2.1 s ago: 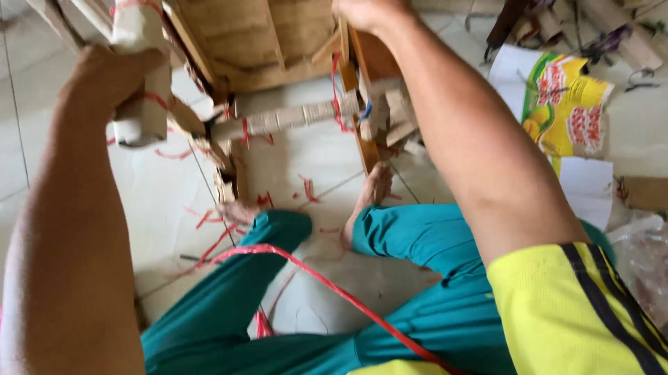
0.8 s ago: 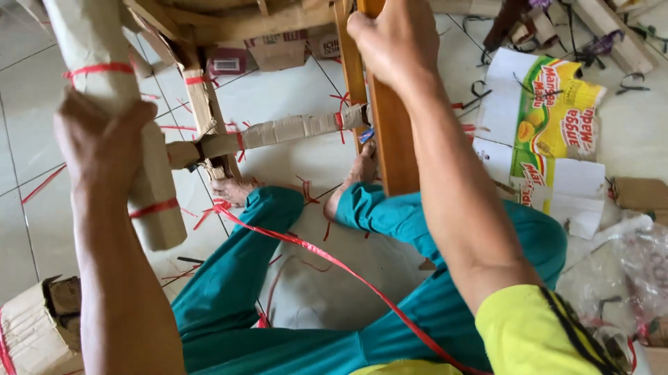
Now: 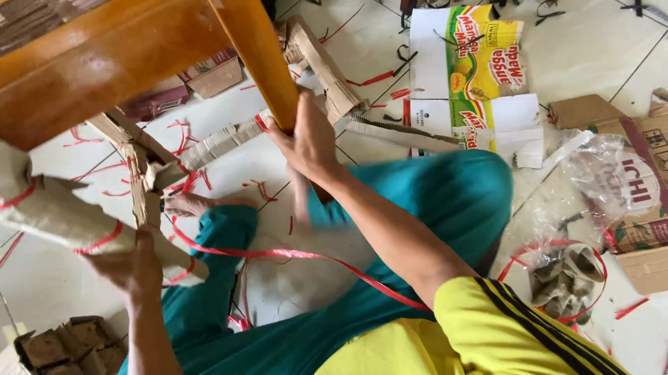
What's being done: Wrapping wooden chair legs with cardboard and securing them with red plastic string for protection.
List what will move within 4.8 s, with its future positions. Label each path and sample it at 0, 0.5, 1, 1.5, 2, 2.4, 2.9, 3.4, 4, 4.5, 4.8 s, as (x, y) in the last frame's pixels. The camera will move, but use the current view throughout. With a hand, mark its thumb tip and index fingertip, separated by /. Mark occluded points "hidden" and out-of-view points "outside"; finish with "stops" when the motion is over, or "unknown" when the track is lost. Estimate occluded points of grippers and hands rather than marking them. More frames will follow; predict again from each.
wooden chair: (146, 73) (140, 65) (145, 78) (171, 88) (154, 96) (185, 99) (127, 94) stops
flared brown cardboard piece: (326, 75) (326, 75) (326, 75) (326, 75) (321, 73) (443, 79) (396, 76) (326, 135) (289, 156) (265, 148) (270, 126)
left hand: (144, 232)/(89, 223) (135, 224)/(86, 230) (166, 216)/(126, 214) (175, 203)/(146, 198) (174, 216)/(143, 214) (186, 219)/(145, 215) (173, 231)/(143, 228) (320, 202)/(298, 167) (313, 211)/(299, 186) (308, 173)/(266, 162) (300, 142)/(276, 149)
right hand: (273, 125)/(292, 90) (272, 116)/(293, 87) (277, 144)/(292, 119) (277, 144)/(283, 123) (344, 99)/(346, 109) (486, 102)/(483, 109) (505, 15)/(527, 15) (365, 102)/(356, 88) (299, 110)/(287, 103) (287, 141)/(283, 123) (293, 115)/(295, 108)

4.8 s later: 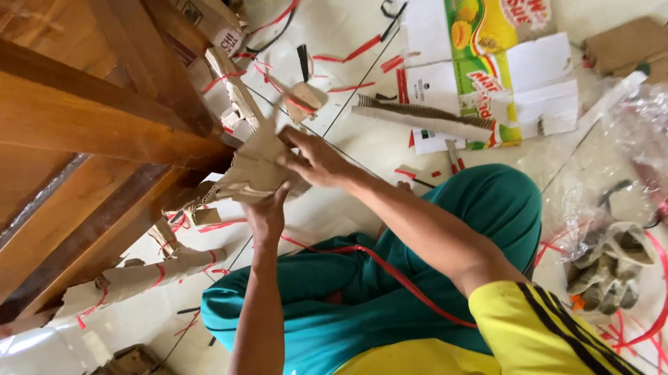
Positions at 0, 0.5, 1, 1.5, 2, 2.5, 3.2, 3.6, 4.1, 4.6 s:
flared brown cardboard piece: (256, 169) (223, 153) (229, 160) (254, 156) (251, 159) (211, 162) (177, 171) (180, 163) (188, 171) (185, 167)
left hand: (294, 176)/(270, 184) (294, 175)/(270, 163) (281, 178)/(272, 170) (255, 184)/(246, 178) (295, 164)/(264, 163) (275, 159)/(244, 157) (269, 163)/(246, 157) (267, 163)/(245, 157) (277, 170)/(248, 155) (268, 170)/(259, 159)
right hand: (275, 164)/(275, 153) (277, 173)/(269, 128) (258, 190)/(256, 134) (257, 180)/(259, 141) (263, 187)/(265, 145) (267, 196)/(263, 161) (283, 198)/(280, 154) (262, 199)/(270, 156) (262, 196)/(261, 145) (254, 201)/(252, 165)

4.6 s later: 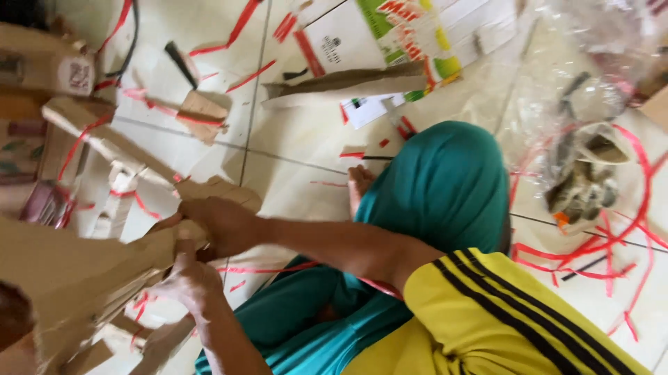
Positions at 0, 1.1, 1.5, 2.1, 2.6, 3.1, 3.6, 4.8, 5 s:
flared brown cardboard piece: (89, 273) (172, 218) (192, 207) (152, 235) (119, 217) (103, 255) (112, 247) (99, 244) (99, 244)
long red plastic string: (287, 269) (287, 269) (287, 269) (414, 266) (457, 177) (424, 146) (411, 118) (415, 142) (412, 147)
left hand: (185, 234)/(169, 226) (153, 202)/(141, 220) (161, 190)/(148, 202) (159, 197)/(154, 200) (180, 177)/(150, 182) (171, 195)/(133, 203) (181, 200)/(148, 199) (241, 232)/(254, 228) (264, 223)/(276, 229)
right hand: (197, 260)/(173, 225) (410, 269)/(402, 259) (552, 240)/(543, 223) (493, 202)/(487, 192) (303, 173)/(312, 176) (329, 231)/(328, 223) (300, 178)/(283, 159) (231, 235)/(229, 226) (228, 245)/(233, 240)

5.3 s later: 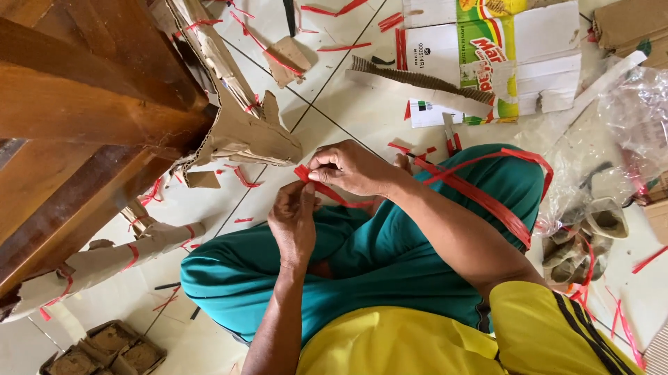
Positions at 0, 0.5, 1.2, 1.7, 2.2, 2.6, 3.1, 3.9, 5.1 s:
flared brown cardboard piece: (238, 133) (238, 133) (238, 133) (238, 133) (232, 144) (256, 152) (248, 154) stops
long red plastic string: (464, 187) (469, 188) (488, 192) (474, 204) (471, 196) (477, 187) (477, 205) (484, 223) (479, 220)
left hand: (311, 186)/(311, 187) (302, 187)/(308, 188) (246, 208)/(223, 197) (257, 191)/(270, 190) (197, 161)/(198, 165) (196, 147)/(200, 151) (239, 185)/(254, 197) (256, 167)/(270, 182) (246, 184)/(247, 189)
right hand: (313, 173)/(315, 181) (311, 180)/(314, 180) (383, 91)/(381, 92) (322, 190)/(328, 201) (255, 112)/(245, 115) (253, 114)/(239, 121) (271, 163)/(273, 169) (270, 201)/(287, 190) (277, 188)/(248, 176)

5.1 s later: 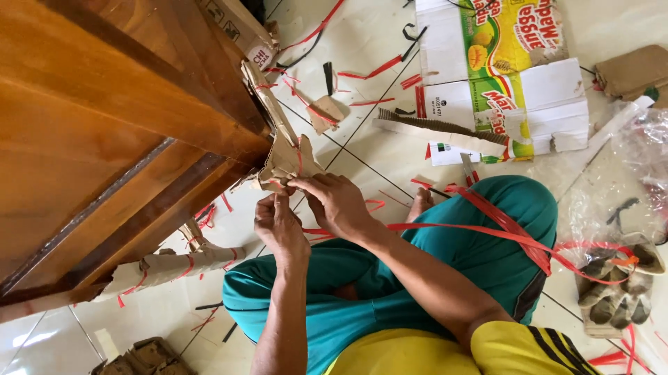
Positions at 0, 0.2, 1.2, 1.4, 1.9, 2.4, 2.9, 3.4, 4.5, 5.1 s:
flared brown cardboard piece: (286, 158) (286, 158) (286, 158) (286, 158) (286, 158) (286, 158) (286, 158) (286, 158) (295, 175) (284, 171)
long red plastic string: (491, 231) (489, 231) (490, 235) (489, 233) (490, 231) (489, 232) (490, 225) (488, 167) (488, 157) (470, 146)
left hand: (281, 190)/(282, 195) (288, 194)/(273, 194) (292, 201)/(277, 194) (292, 201)/(280, 194) (291, 195)/(290, 190) (294, 193)/(286, 194) (273, 188)/(276, 191) (274, 184)/(278, 203) (275, 190)/(277, 183) (277, 195)/(259, 181)
right hand: (307, 190)/(286, 178) (306, 191)/(292, 179) (299, 192)/(294, 188) (302, 193)/(296, 188) (312, 201)/(294, 189) (295, 189)/(289, 183) (315, 138)/(316, 145) (310, 180)/(315, 197) (278, 202)/(278, 203) (331, 156)/(338, 172)

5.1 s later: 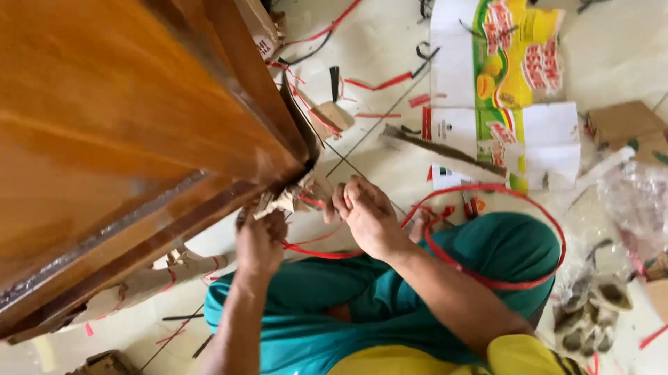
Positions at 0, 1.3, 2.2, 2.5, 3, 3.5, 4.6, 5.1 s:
long red plastic string: (485, 187) (486, 204) (466, 225) (457, 229) (453, 216) (464, 217) stops
left hand: (274, 212)/(255, 195) (266, 197)/(279, 184) (300, 233)/(304, 223) (300, 240)/(307, 243) (281, 222)/(299, 237) (288, 228)/(290, 245) (284, 234)/(289, 229) (251, 213)/(248, 206)
right hand: (350, 186)/(356, 203) (300, 207)/(301, 210) (290, 258)/(298, 262) (272, 250)/(281, 250) (293, 227)/(282, 219) (296, 227)/(277, 217) (281, 243)/(292, 218) (337, 199)/(336, 219)

